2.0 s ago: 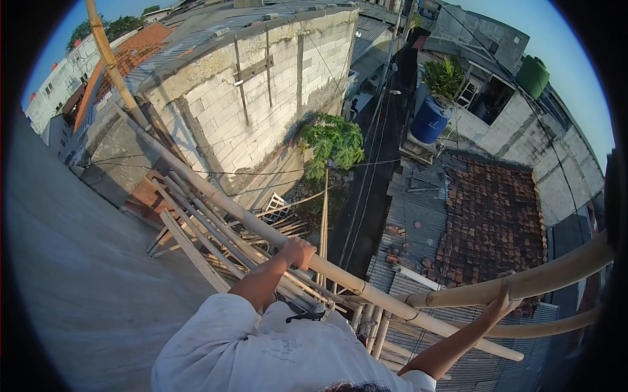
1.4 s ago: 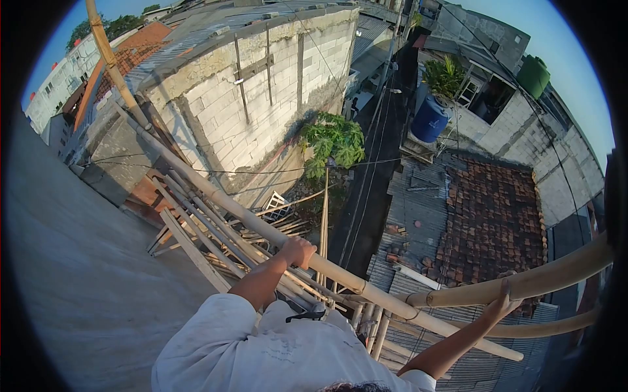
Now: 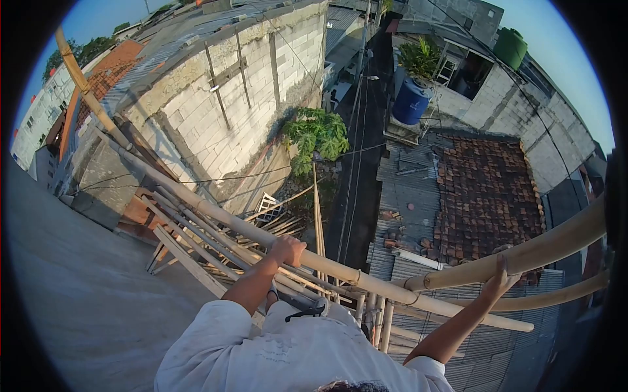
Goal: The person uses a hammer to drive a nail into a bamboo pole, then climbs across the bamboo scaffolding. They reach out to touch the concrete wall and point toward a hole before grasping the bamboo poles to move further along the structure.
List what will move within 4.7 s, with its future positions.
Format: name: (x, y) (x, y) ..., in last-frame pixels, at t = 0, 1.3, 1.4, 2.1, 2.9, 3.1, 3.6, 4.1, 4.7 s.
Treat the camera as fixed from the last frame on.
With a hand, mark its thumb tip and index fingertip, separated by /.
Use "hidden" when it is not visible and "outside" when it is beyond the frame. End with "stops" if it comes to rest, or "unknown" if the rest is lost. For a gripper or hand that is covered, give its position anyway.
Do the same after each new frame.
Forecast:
right hand: (499, 255)/(512, 246) (498, 254)/(516, 245) (497, 254)/(515, 246) (497, 255)/(514, 246) (499, 256)/(517, 244) (499, 255)/(517, 244) (498, 256)/(515, 245) (497, 254)/(516, 246) (418, 294)/(446, 282)

